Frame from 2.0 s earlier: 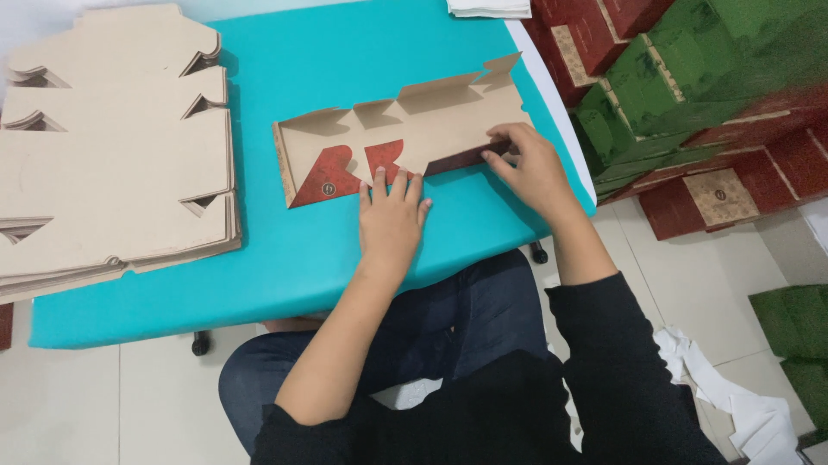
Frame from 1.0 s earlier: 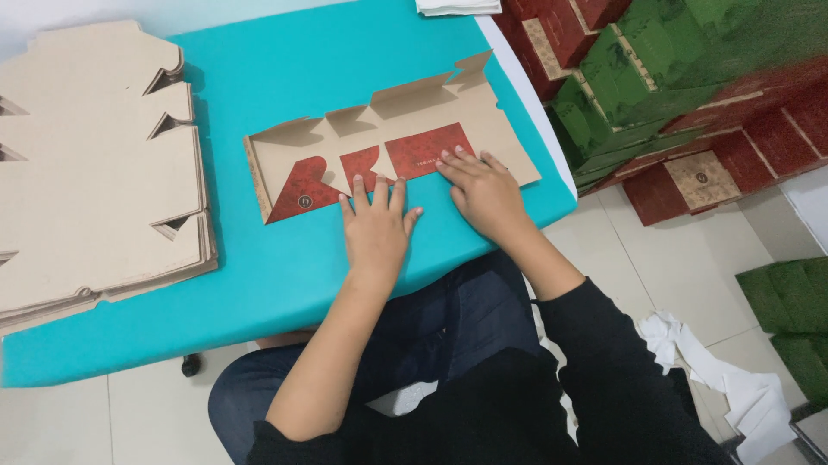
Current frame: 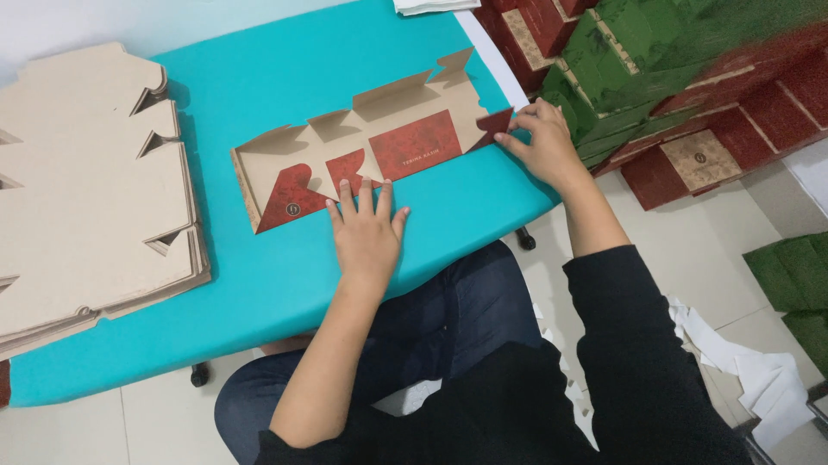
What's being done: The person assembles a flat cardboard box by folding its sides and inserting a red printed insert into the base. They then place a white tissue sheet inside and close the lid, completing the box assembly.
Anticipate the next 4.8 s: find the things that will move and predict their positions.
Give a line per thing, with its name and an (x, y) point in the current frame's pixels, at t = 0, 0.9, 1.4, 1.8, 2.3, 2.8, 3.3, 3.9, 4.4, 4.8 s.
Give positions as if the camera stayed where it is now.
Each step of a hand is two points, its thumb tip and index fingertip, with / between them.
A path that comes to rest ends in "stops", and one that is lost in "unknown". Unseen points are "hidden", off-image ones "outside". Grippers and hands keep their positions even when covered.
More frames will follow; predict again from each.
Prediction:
red and tan cardboard box: (370, 145) (368, 150) (367, 147) (360, 150) (348, 150) (346, 150) (347, 152) (347, 148) (347, 136) (344, 136)
left hand: (409, 208)/(386, 187) (408, 211)/(378, 186) (419, 140)/(409, 129) (418, 156)/(410, 154) (419, 157)/(414, 155) (418, 155)/(414, 154) (417, 156)/(411, 157) (331, 179)/(302, 147) (350, 163)/(342, 165) (364, 165)/(355, 163)
right hand: (500, 140)/(509, 135) (476, 150)/(488, 119) (500, 138)/(501, 117) (483, 138)/(478, 129) (447, 141)/(434, 129) (457, 138)/(447, 129) (450, 141)/(433, 130) (450, 139)/(437, 137) (453, 137)/(442, 131) (445, 135)/(433, 132)

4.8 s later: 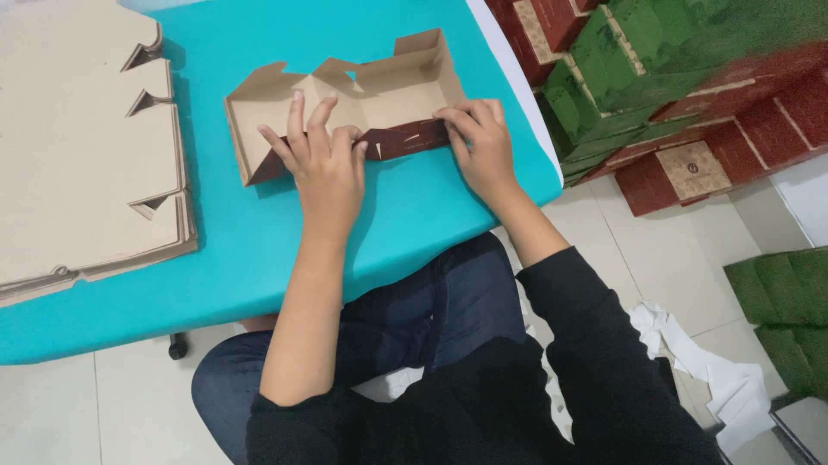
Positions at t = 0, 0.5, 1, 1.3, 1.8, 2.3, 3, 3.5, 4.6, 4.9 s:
red and tan cardboard box: (347, 110) (322, 115) (321, 115) (325, 117) (333, 108) (330, 104) (336, 101) (321, 98) (322, 68) (321, 67)
left hand: (365, 142)/(356, 139) (362, 136)/(354, 139) (374, 133)/(367, 141) (364, 128)/(356, 137) (396, 119)/(389, 132) (401, 136)/(403, 110) (347, 142)/(352, 149) (397, 165)/(367, 138) (297, 115)/(293, 109) (306, 118)/(296, 116)
right hand: (450, 118)/(438, 113) (426, 114)/(414, 109) (426, 116)/(411, 111) (426, 120)/(413, 116) (422, 121)/(410, 118) (417, 127)/(408, 124) (415, 91)/(434, 107) (382, 144)/(384, 119) (377, 73)/(369, 75) (352, 85)/(349, 88)

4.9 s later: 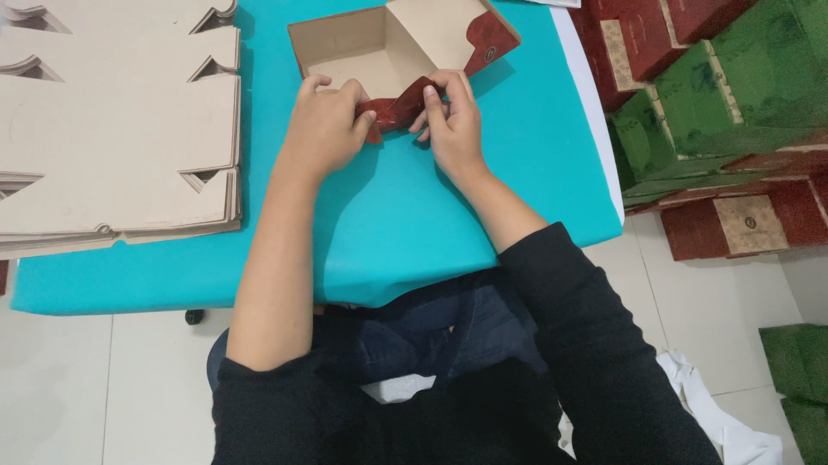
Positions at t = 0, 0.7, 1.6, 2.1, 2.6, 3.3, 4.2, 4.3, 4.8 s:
red and tan cardboard box: (399, 62) (404, 69) stops
left hand: (370, 111)/(361, 108) (370, 112)/(365, 109) (377, 117)/(375, 111) (379, 114)/(371, 108) (378, 106)/(374, 110) (378, 107)/(385, 105) (380, 98)/(384, 103) (379, 97)/(384, 102) (384, 109)/(378, 106)
right hand: (429, 87)/(424, 89) (416, 100)/(412, 94) (418, 102)/(413, 99) (417, 108)/(414, 104) (422, 102)/(411, 104) (422, 104)/(411, 104) (438, 98)/(429, 98) (440, 93)/(431, 92) (423, 100)/(427, 92)

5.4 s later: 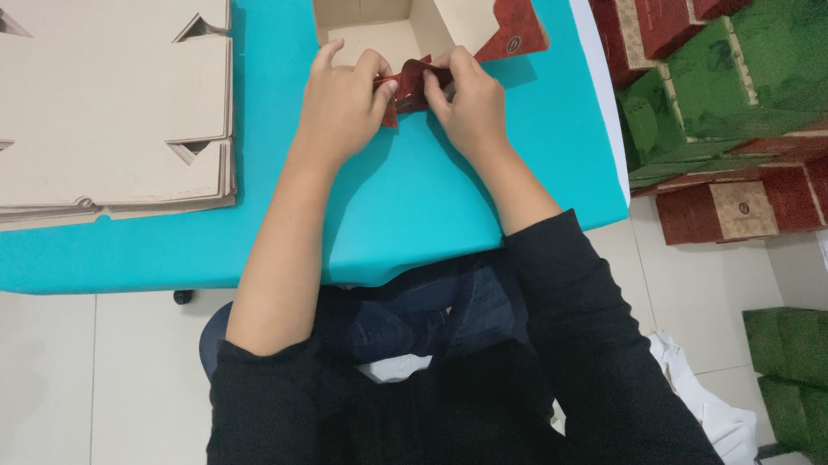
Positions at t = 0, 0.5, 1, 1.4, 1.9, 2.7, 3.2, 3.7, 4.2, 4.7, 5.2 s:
left hand: (388, 79)/(383, 79) (383, 70)/(380, 66) (382, 75)/(386, 80) (383, 76)/(392, 76) (377, 78)/(402, 71) (362, 74)/(366, 70) (370, 77)/(364, 76) (366, 67)/(364, 70) (372, 71)/(366, 74) (378, 74)/(373, 73) (374, 83)/(382, 69)
right hand: (430, 73)/(439, 73) (433, 78)/(441, 79) (436, 70)/(418, 64) (440, 70)/(425, 71) (438, 77)/(423, 74) (420, 75)/(409, 71) (414, 87)/(412, 87) (416, 93)/(417, 86) (413, 89)/(415, 85) (401, 93)/(412, 93) (421, 80)/(413, 77)

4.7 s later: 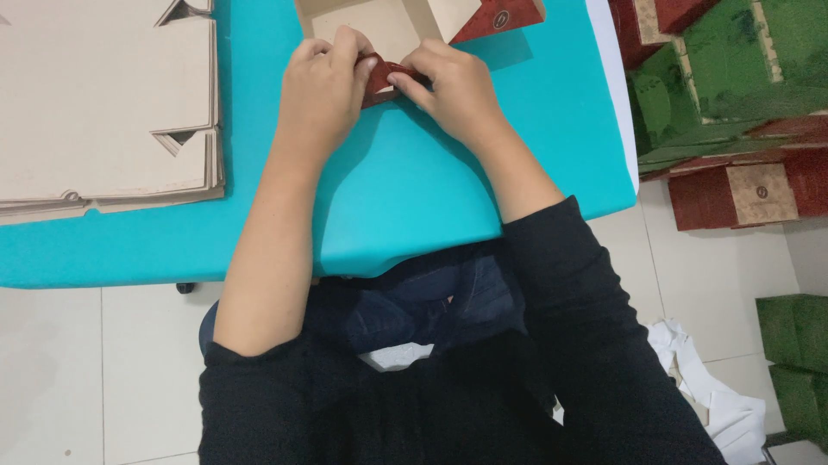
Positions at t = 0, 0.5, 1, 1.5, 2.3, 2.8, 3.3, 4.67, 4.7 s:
red and tan cardboard box: (404, 28) (408, 32) (408, 33) (383, 43) (389, 43) (390, 38) (380, 44) (374, 67) (375, 68)
white tissue sheet: hidden hidden hidden hidden outside outside outside (367, 113) (367, 113)
left hand: (367, 57)/(361, 57) (363, 67)/(371, 52) (375, 68)/(384, 61) outside (345, 50)/(336, 22) (347, 50)/(342, 23) (338, 42)/(336, 18) (322, 44)/outside (325, 44)/outside
right hand: (393, 78)/(405, 77) (413, 63)/(404, 60) (416, 56)/(408, 60) (452, 62)/(442, 70) outside outside outside (437, 27)/outside (438, 33)/outside

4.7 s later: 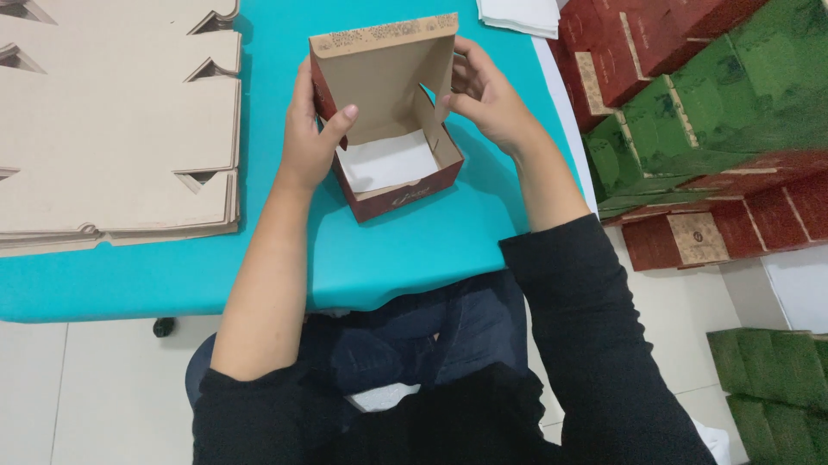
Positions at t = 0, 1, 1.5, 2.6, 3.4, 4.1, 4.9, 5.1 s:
red and tan cardboard box: (389, 123) (389, 129) (389, 129) (391, 125) (390, 126) (389, 128) (403, 115) (404, 113)
left hand: (353, 103)/(330, 47) (349, 99)/(327, 36) (348, 101)/(328, 38) (336, 92)/(324, 42) (339, 93)/(324, 42) (338, 102)/(329, 48) (326, 124)/(361, 85) (348, 125)/(357, 80)
right hand: (441, 98)/(436, 42) (449, 115)/(443, 63) (450, 119)/(445, 65) (450, 127)/(451, 75) (451, 129)/(451, 77) (448, 133)/(452, 77) (472, 137)/(449, 100) (452, 133)/(445, 103)

